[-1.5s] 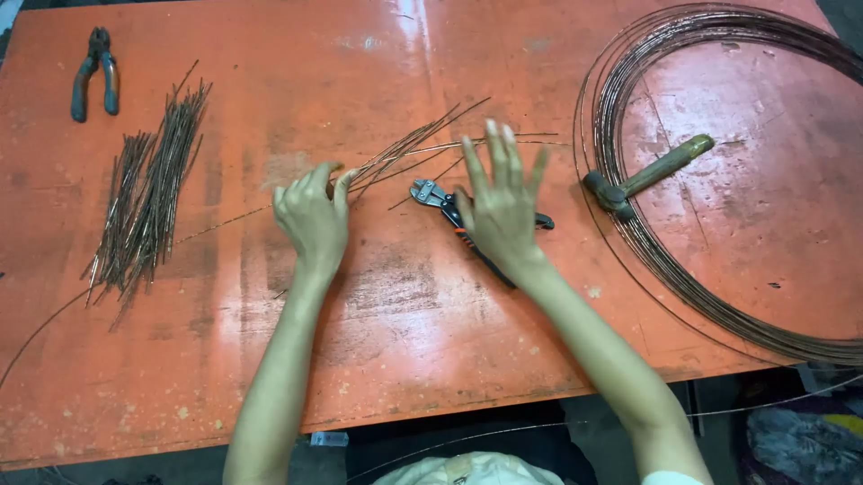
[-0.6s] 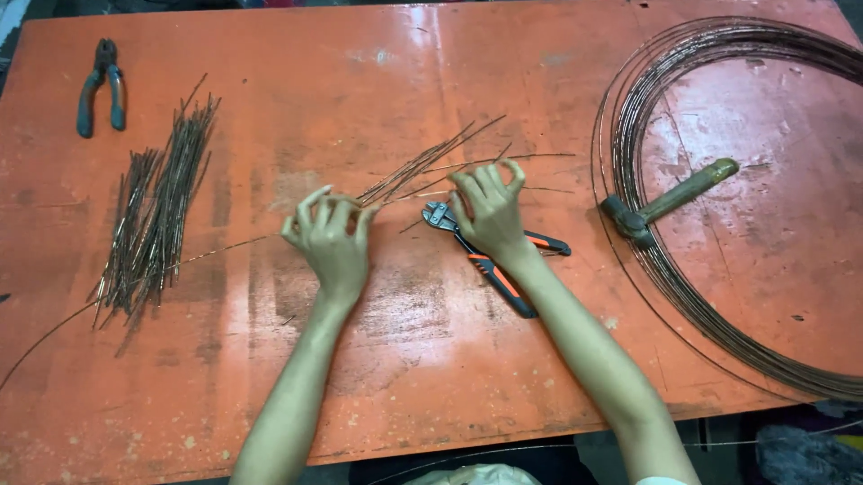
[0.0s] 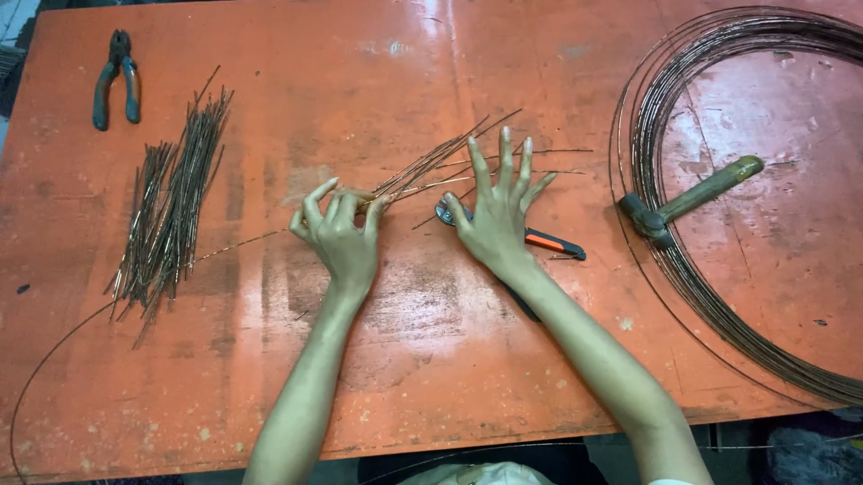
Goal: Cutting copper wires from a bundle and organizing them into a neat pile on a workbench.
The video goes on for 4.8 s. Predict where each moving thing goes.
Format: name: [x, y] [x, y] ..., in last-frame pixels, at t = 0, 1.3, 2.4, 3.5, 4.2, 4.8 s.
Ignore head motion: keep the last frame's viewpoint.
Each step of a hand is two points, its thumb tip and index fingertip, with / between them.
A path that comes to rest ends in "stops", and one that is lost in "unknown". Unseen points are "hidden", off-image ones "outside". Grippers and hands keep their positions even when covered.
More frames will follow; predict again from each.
left hand: [390, 197]/[371, 207] [372, 203]/[353, 211] [382, 222]/[372, 223] [386, 211]/[372, 215] [390, 214]/[376, 218] [391, 209]/[374, 225]
right hand: [447, 190]/[468, 139] [488, 184]/[487, 193] [461, 195]/[496, 193] [466, 186]/[484, 146] [469, 187]/[480, 150] [451, 200]/[474, 152]

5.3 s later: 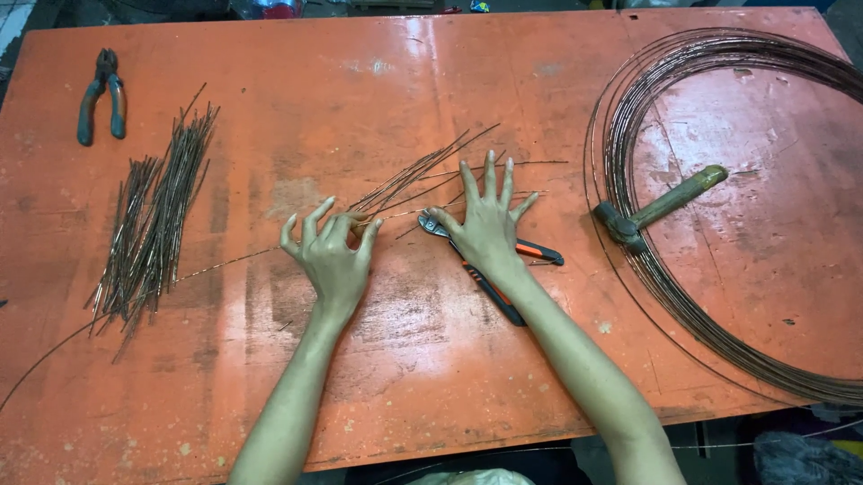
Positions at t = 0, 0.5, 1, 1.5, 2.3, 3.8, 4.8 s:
orange and black bolt cutters: [481, 252] [481, 252] [481, 252] [481, 252] [481, 252] [466, 260] [458, 264]
left hand: [378, 219]/[363, 229] [383, 220]/[368, 230] [385, 223]/[370, 234] [385, 220]/[371, 232] [390, 222]/[370, 233] [378, 216]/[356, 229] [405, 208]/[383, 225]
right hand: [428, 207]/[461, 162] [418, 222]/[457, 152] [419, 219]/[461, 149] [419, 217]/[466, 151] [418, 222]/[469, 146] [466, 293]/[472, 270] [448, 285]/[455, 287]

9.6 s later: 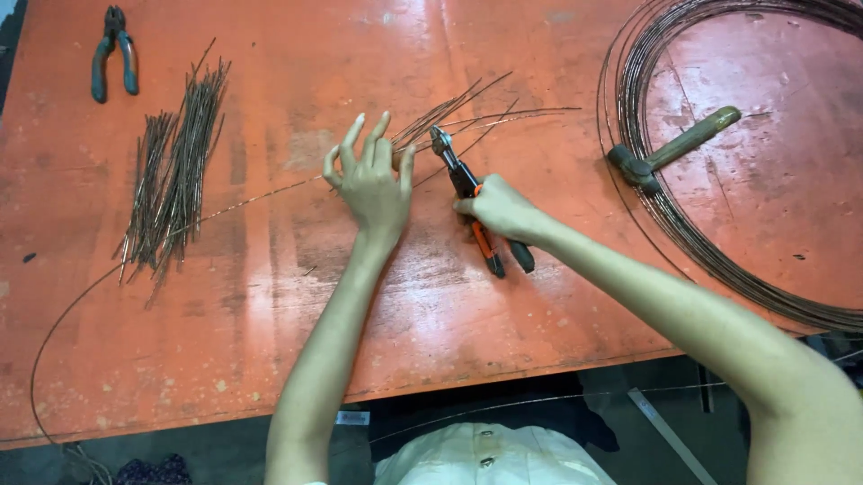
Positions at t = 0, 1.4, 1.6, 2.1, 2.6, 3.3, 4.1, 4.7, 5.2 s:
long copper wire strand: [316, 178] [321, 175] [326, 174] [323, 173] [319, 172] [319, 179] [321, 176] [324, 172] [309, 158]
left hand: [414, 140]/[394, 164] [421, 142]/[402, 166] [423, 142]/[404, 165] [420, 140]/[400, 166] [417, 146]/[399, 148] [413, 149]/[401, 158] [416, 144]/[404, 152] [421, 139]/[406, 148] [403, 139]/[387, 146]
right hand: [456, 211]/[457, 217] [453, 214]/[463, 225] [453, 209]/[465, 220] [452, 198]/[457, 209] [453, 198]/[460, 213] [453, 203]/[469, 193] [448, 210]/[457, 219] [448, 208]/[454, 217] [463, 183]/[478, 200]

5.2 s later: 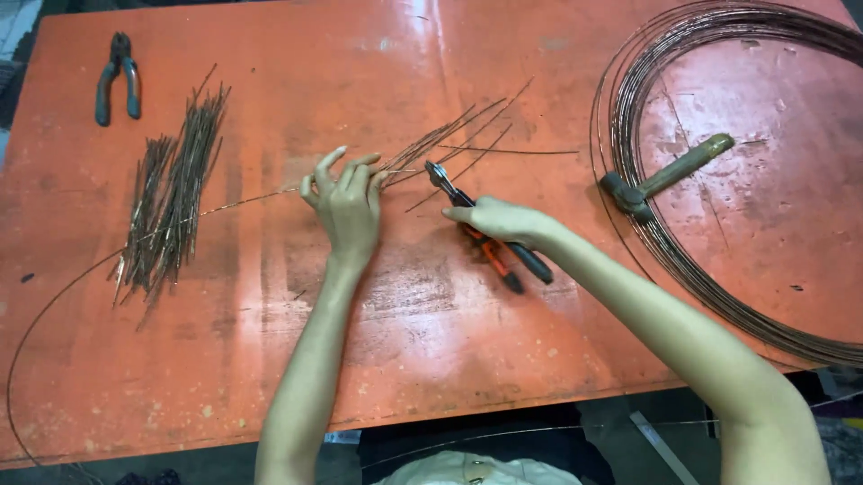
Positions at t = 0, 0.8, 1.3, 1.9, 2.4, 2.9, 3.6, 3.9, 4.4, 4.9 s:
long copper wire strand: [297, 189] [315, 208] [321, 209] [298, 177] [288, 216] [301, 232] [281, 213] [276, 209] [292, 224] [292, 219]
left hand: [391, 170]/[376, 177] [454, 187]/[432, 193] [492, 200]/[490, 186] [385, 172]/[370, 174] [380, 203]/[366, 198] [390, 218]/[376, 228] [362, 202]/[346, 208] [360, 191]/[342, 200] [376, 203]/[360, 212] [374, 210]/[359, 214]
right hand: [452, 213]/[467, 229] [466, 216]/[493, 180] [495, 210]/[494, 178] [500, 206]/[490, 183] [467, 193]/[477, 190] [460, 194]/[476, 197] [480, 177]/[482, 186] [486, 169]/[498, 163] [495, 159]/[519, 165] [492, 180]/[521, 179]

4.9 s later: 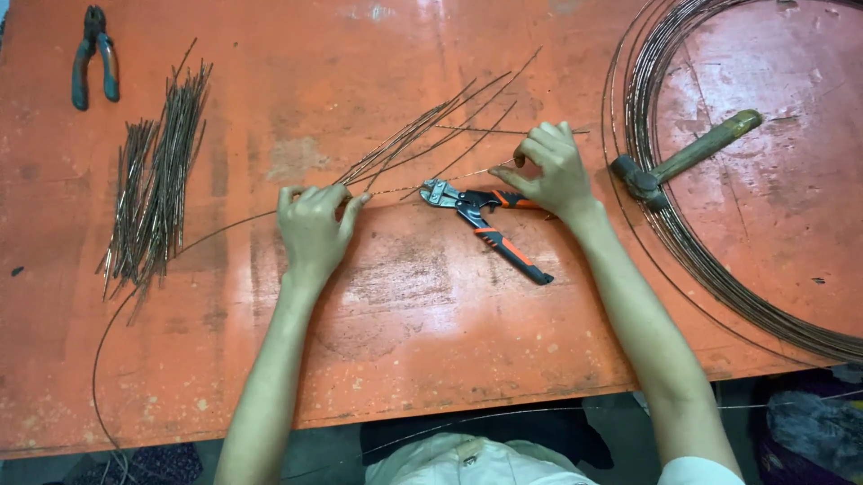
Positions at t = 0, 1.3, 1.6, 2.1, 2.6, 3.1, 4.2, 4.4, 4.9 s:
long copper wire strand: [275, 212] [283, 230] [282, 227] [271, 224] [277, 222] stops
left hand: [364, 199]/[348, 204] [373, 205]/[366, 204] [365, 203]/[361, 206] [342, 187]/[341, 185] [357, 199]/[348, 200] [364, 199]/[354, 200] [366, 195]/[351, 201] stops
right hand: [490, 166]/[521, 165] [390, 198]/[401, 197] [393, 191]/[401, 192] [416, 168]/[463, 96] [418, 178]/[458, 105] [404, 180]/[449, 107] [407, 178]/[454, 107] [409, 179]/[453, 108] [409, 180]/[452, 114]

